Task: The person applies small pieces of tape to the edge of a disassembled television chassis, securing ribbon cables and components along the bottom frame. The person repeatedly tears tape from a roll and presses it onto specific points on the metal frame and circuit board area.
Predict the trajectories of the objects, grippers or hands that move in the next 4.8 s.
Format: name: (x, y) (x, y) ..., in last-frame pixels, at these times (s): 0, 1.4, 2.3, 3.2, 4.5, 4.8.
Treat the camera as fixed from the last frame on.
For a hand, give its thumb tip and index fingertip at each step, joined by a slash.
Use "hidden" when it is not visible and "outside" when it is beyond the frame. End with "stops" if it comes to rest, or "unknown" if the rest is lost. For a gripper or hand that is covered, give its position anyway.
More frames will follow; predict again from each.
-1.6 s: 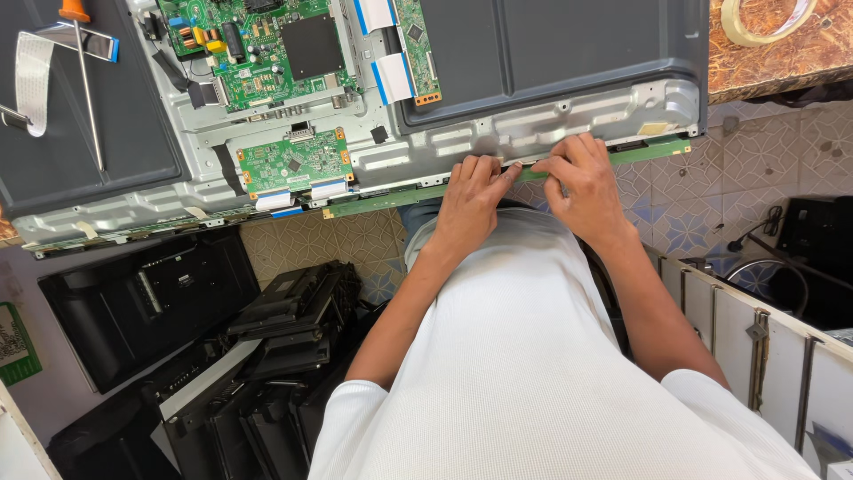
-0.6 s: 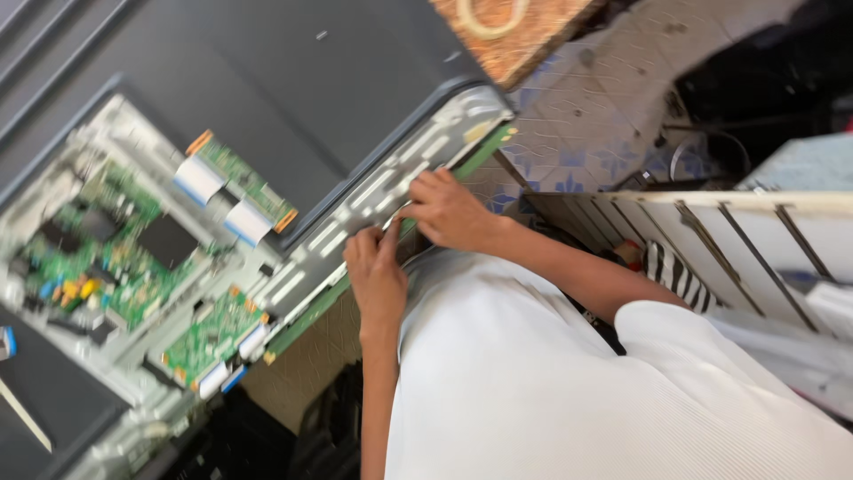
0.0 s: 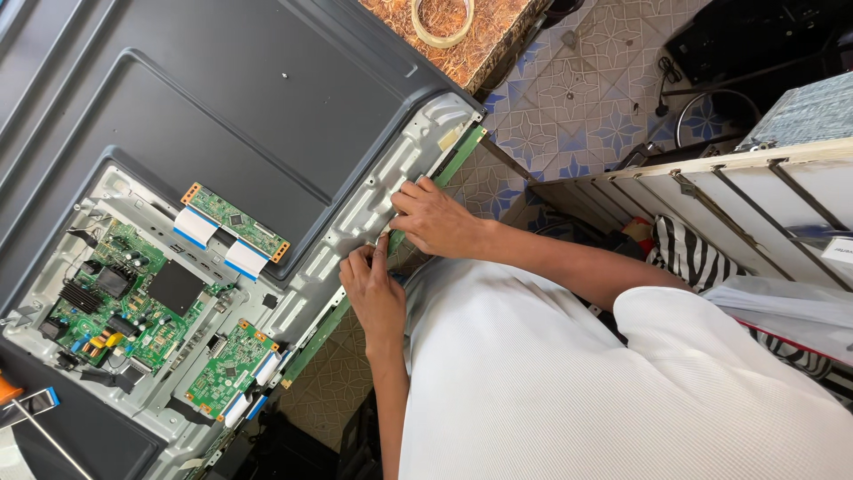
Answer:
long narrow green circuit board: (391, 245) (384, 246) (384, 248) (384, 244) (365, 250) hidden
left hand: (379, 272)/(386, 235) (375, 266)/(381, 238) (373, 270)/(379, 243) (377, 260)/(385, 240) (409, 189)/(421, 168) (468, 71)/(458, 44)
right hand: (405, 225)/(402, 229) (396, 223)/(382, 231) (404, 225)/(384, 234) (477, 90)/(472, 91) (474, 10)/(476, 11) (472, 13)/(473, 10)

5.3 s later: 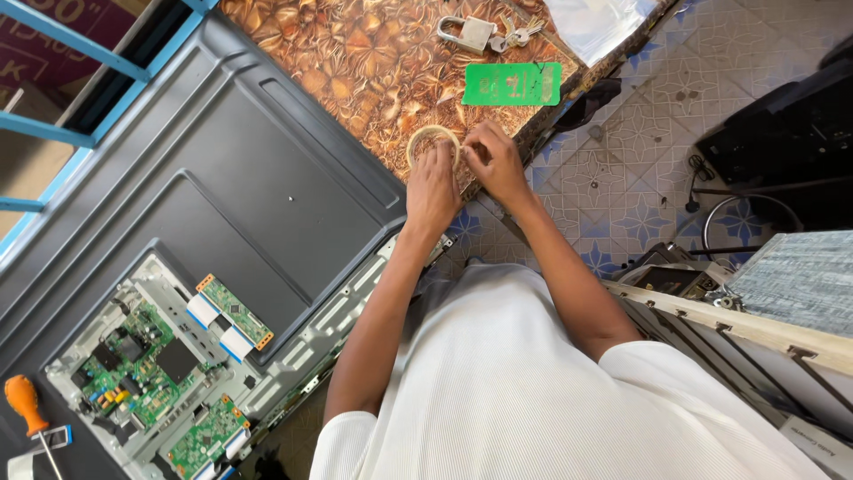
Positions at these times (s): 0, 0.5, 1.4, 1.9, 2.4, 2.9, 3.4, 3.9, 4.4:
roll of pale tape: (433, 149) (435, 159) (418, 154) (409, 151) (412, 160) stops
small piece of pale tape: hidden (482, 152) (555, 120) (528, 162) (512, 179) (495, 196) (479, 212) (478, 204) (430, 241)
small piece of pale tape: hidden hidden hidden hidden hidden hidden hidden (362, 256) (373, 297)
left hand: (453, 172)/(447, 144) (464, 165)/(463, 165) (449, 157)/(455, 150) (445, 168)/(443, 143) (469, 214)/(463, 215) (482, 207)/(482, 210) (481, 224)/(482, 224) (366, 262)/(359, 253) (380, 306)/(373, 295)
right hand: (464, 144)/(464, 143) (479, 159)/(486, 130) (557, 125)/(556, 119) (532, 158)/(553, 115) (479, 209)/(463, 174) (488, 202)/(488, 203) (478, 203)/(480, 204) (479, 202)/(478, 191) (438, 237)/(420, 207)

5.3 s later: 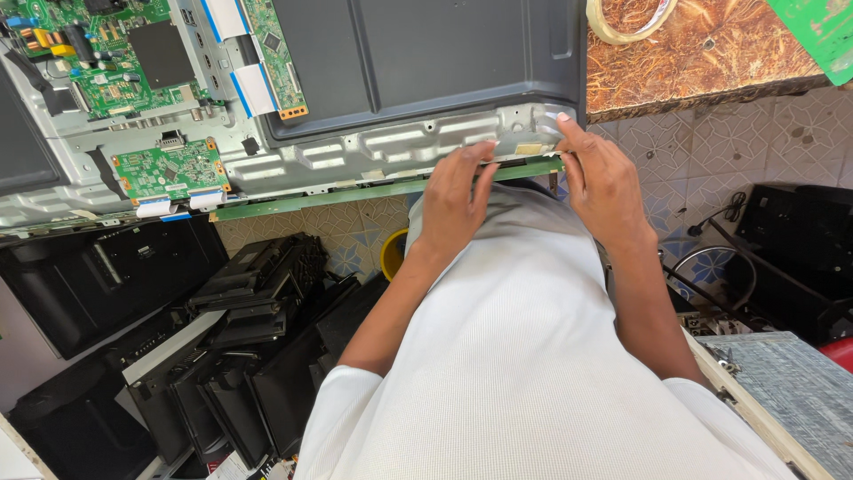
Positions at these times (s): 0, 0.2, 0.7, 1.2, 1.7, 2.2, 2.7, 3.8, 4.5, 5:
small piece of pale tape: (490, 145) (531, 134) (548, 142) (544, 141) (532, 142) (531, 144) (531, 144) (535, 165) (540, 159) (539, 156)
left hand: (496, 165)/(497, 143) (535, 162)/(535, 131) (543, 161)/(551, 141) (541, 159)/(547, 141) (528, 164)/(531, 139) (528, 165)/(532, 141) (525, 165)/(530, 142) (531, 184)/(539, 163) (525, 180)/(540, 159) (517, 174)/(538, 155)
right hand: (565, 153)/(559, 116) (562, 158)/(552, 120) (557, 161)/(560, 118) (557, 157)/(556, 157) (559, 153)/(559, 156) (553, 156)/(560, 158) (549, 160)/(556, 161) (549, 155)/(552, 157) stops

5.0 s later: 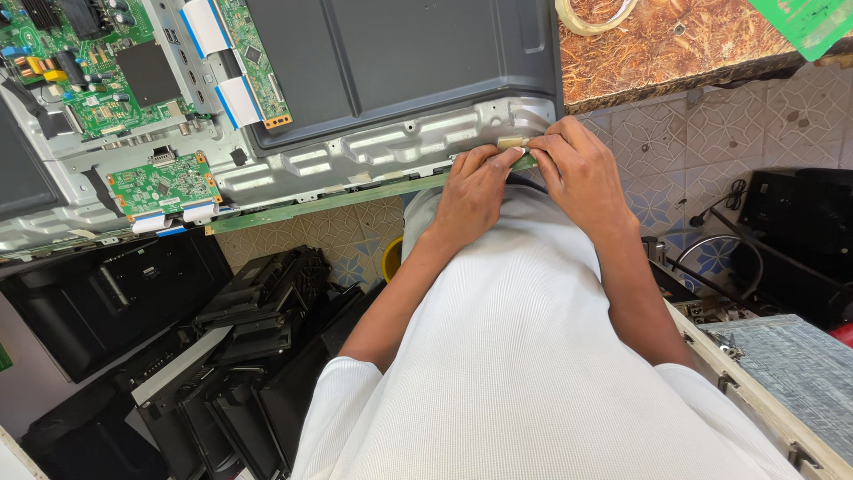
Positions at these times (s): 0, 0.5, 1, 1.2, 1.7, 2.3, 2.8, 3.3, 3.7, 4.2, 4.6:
right hand: (533, 147)/(531, 147) (555, 150)/(531, 153) (534, 147)/(534, 143) (532, 149)/(536, 146) (536, 147)/(540, 150) (532, 148)/(539, 147) (535, 150)/(541, 157) stops

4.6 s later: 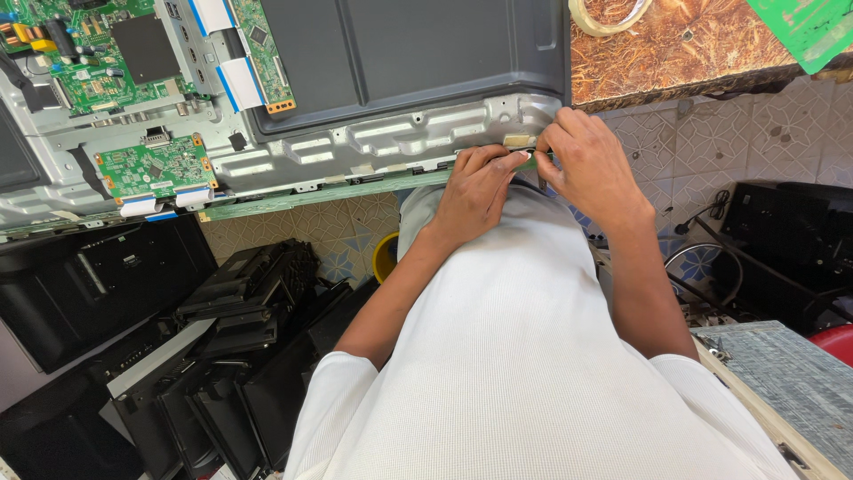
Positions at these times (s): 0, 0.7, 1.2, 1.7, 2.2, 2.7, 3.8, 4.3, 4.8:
small piece of pale tape: (525, 153) (526, 148) (524, 149) (521, 147) (520, 148) (511, 151) (497, 149) (484, 150) (451, 153)
left hand: (508, 172)/(525, 156) (502, 169)/(525, 147) (501, 168)/(524, 147) (500, 166)/(523, 147) (499, 167)/(520, 150) (492, 168)/(508, 151) (478, 169)/(495, 149) (467, 168)/(482, 149) (439, 171)/(445, 152)
right hand: (538, 150)/(552, 155) (543, 144)/(548, 145) (557, 154)/(539, 152) (574, 149)/(551, 149) (565, 156)/(539, 160) (534, 169)/(540, 197) (537, 170)/(535, 193) (549, 165)/(545, 191) (567, 156)/(549, 178)

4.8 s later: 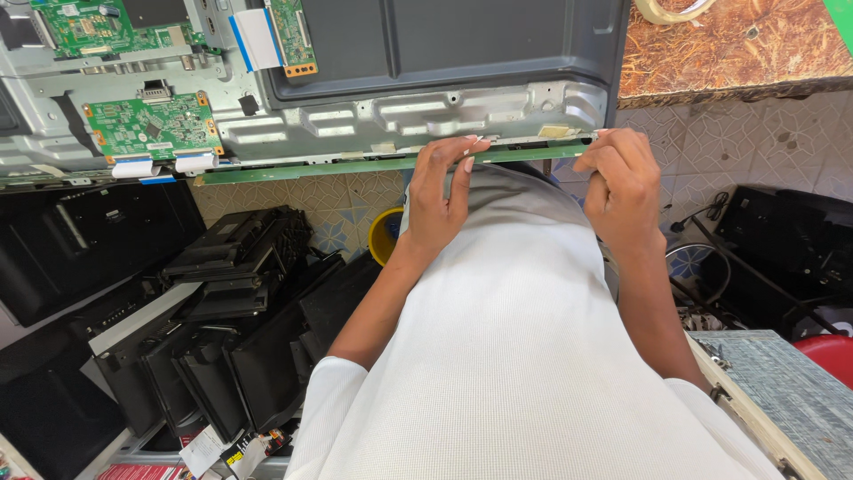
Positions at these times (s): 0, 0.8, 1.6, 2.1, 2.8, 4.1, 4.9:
long narrow green circuit board: (397, 164) (389, 148) (389, 148) (389, 148) (401, 146) (387, 162) (393, 163)
small piece of pale tape: (484, 140) (457, 190) (442, 193) (441, 190) (508, 145) (492, 142) (484, 152)
left hand: (467, 158)/(478, 138) (445, 188)/(461, 177) (425, 193)/(447, 184) (437, 199)/(437, 172) (435, 155)/(435, 142) (451, 170)/(443, 170) (476, 156)/(468, 154)
right hand: (604, 153)/(580, 174) (465, 182)/(463, 172) (453, 185)/(452, 188) (454, 185)/(456, 185) (515, 144)/(524, 145) (503, 157)/(495, 143) (500, 150)/(506, 132)

